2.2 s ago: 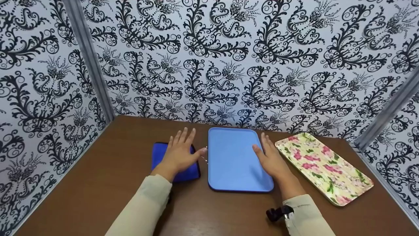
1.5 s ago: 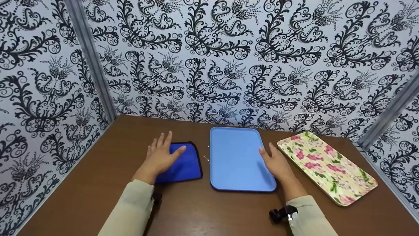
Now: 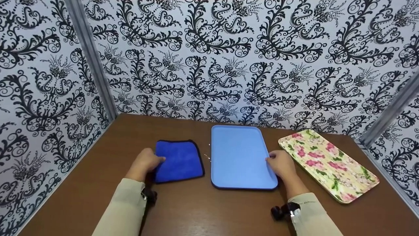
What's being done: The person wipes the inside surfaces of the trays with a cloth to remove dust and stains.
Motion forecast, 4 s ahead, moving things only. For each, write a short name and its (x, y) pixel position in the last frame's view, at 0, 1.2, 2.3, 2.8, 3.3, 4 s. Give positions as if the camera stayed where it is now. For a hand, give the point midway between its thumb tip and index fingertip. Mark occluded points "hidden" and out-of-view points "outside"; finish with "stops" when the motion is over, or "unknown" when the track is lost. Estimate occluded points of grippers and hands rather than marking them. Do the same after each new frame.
light blue plastic tray: (241, 156) (236, 150) (228, 139) stops
dark blue cloth with black trim: (179, 161) (178, 154) (190, 141) (192, 138) (192, 141) (206, 144)
left hand: (161, 161) (173, 145) (193, 140) (198, 147) (202, 150) (222, 155)
right hand: (270, 159) (263, 154) (256, 147) (254, 148) stops

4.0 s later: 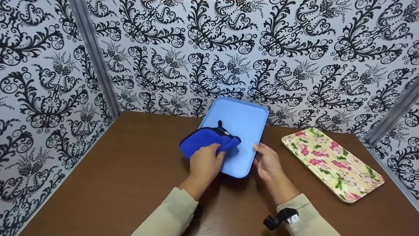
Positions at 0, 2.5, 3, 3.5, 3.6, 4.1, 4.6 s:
dark blue cloth with black trim: (208, 142) hidden hidden (200, 142) (202, 140) (200, 134) (206, 134)

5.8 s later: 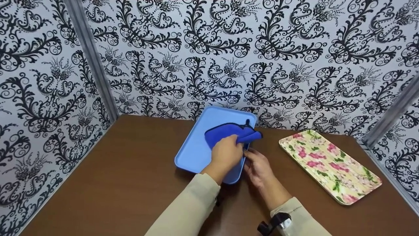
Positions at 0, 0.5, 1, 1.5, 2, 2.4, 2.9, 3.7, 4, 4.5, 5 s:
dark blue cloth with black trim: (231, 136) (237, 138) (232, 137) (224, 133) (215, 130) (210, 128) (203, 126) (210, 123) (216, 125) (224, 126) (230, 126)
left hand: (241, 144) (243, 149) (237, 148) (227, 144) (218, 141) (213, 139) (206, 136) (216, 131) (222, 132) (231, 134) (239, 134)

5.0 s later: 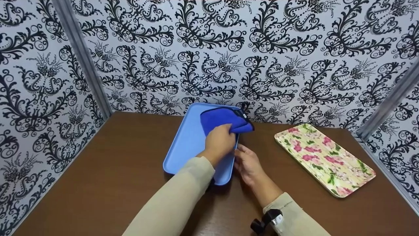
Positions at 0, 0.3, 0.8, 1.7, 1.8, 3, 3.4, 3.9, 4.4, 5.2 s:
dark blue cloth with black trim: (225, 122) (226, 121) (226, 123) (204, 118) (201, 117) (200, 110) (212, 111) (224, 113) (228, 119) (214, 118)
left hand: (234, 130) (235, 131) (230, 133) (208, 127) (205, 126) (207, 117) (218, 118) (229, 121) (229, 130) (213, 127)

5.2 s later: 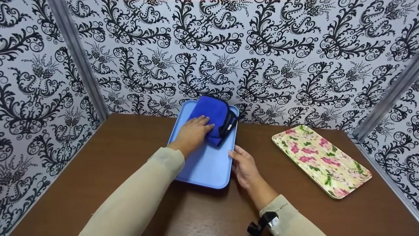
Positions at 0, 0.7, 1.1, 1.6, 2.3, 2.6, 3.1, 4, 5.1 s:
dark blue cloth with black trim: (211, 119) (195, 118) (196, 118) (208, 120) (224, 126) (226, 130) (217, 127) (198, 122) (212, 127)
left hand: (210, 129) (194, 126) (197, 127) (209, 128) (226, 137) (227, 141) (216, 138) (197, 131) (218, 140)

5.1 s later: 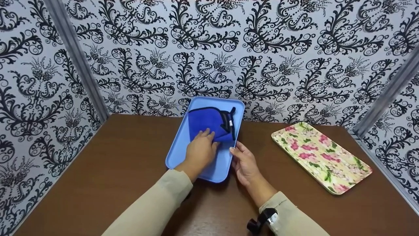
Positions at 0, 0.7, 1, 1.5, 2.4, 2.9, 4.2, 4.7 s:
dark blue cloth with black trim: (211, 125) (215, 130) (211, 131) (200, 129) (209, 136) (213, 139) (199, 136) (206, 140)
left hand: (217, 139) (218, 146) (212, 145) (200, 142) (213, 150) (217, 155) (199, 149) (209, 156)

